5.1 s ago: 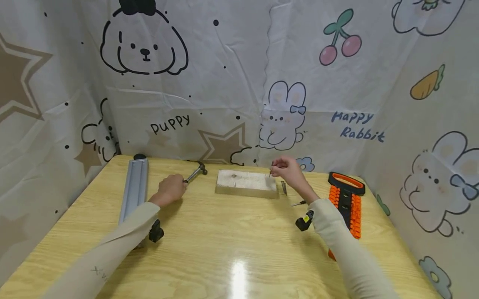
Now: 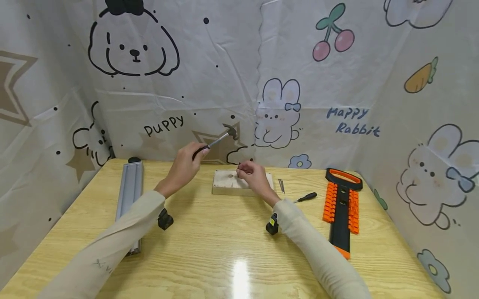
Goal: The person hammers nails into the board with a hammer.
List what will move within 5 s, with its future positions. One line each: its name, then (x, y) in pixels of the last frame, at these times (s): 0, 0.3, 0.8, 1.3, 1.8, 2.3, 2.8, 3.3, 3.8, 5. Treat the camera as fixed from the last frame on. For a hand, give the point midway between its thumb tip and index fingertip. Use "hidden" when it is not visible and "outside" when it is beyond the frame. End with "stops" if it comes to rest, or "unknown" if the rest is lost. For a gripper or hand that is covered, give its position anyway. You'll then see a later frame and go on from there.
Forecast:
small claw hammer: (213, 144) (219, 164) (217, 163) (216, 157) (220, 164) (218, 164) (219, 162) (215, 163) (217, 163) (219, 164)
left hand: (210, 152) (215, 168) (213, 167) (212, 160) (215, 168) stops

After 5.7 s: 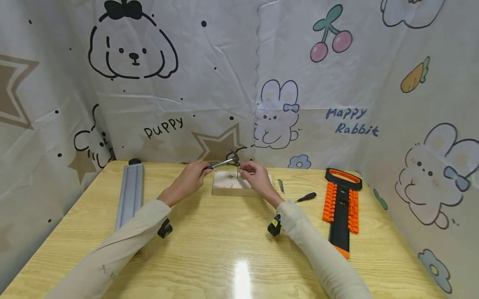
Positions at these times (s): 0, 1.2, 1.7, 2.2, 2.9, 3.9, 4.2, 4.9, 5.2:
small claw hammer: (216, 165) (214, 165) (215, 166) (211, 166) (214, 168) (217, 165) (216, 151) (223, 163) (222, 163)
thin metal nail: (282, 186) (282, 186) (286, 186) (286, 178) (245, 170) (242, 173) stops
left hand: (212, 169) (210, 170) (211, 171) (207, 170) (208, 173) (211, 168) (212, 158) (218, 165) (217, 166)
right hand: (239, 169) (284, 180) (289, 185) (282, 176) (246, 164) (241, 170) stops

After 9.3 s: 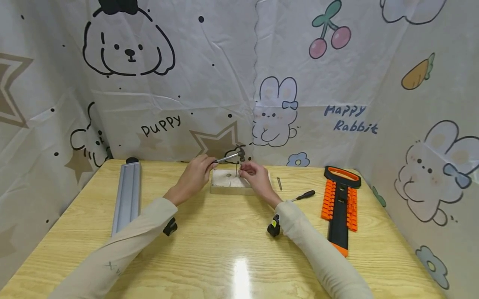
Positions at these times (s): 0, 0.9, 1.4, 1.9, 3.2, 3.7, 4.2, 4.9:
small claw hammer: (222, 160) (216, 142) (222, 157) (222, 159) (219, 162) (218, 163) (215, 164) (213, 164)
left hand: (217, 163) (214, 150) (216, 161) (217, 162) (216, 165) (214, 166) (212, 168) (210, 167)
right hand: (239, 170) (239, 170) (239, 169) (239, 170) (239, 170) (245, 167) (263, 165) (282, 182)

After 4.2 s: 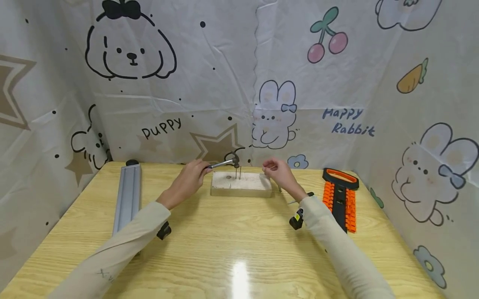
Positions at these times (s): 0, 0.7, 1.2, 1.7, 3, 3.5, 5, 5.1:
small claw hammer: (216, 166) (214, 165) (218, 163) (217, 163) (219, 165) (222, 164) (227, 164) (227, 163)
thin metal nail: (280, 187) (280, 187) (281, 184) (280, 170) (244, 173) stops
left hand: (212, 169) (210, 169) (214, 167) (212, 166) (214, 170) (217, 167) (222, 167) (222, 167)
right hand: (262, 167) (281, 184) (283, 185) (277, 168) (243, 170) stops

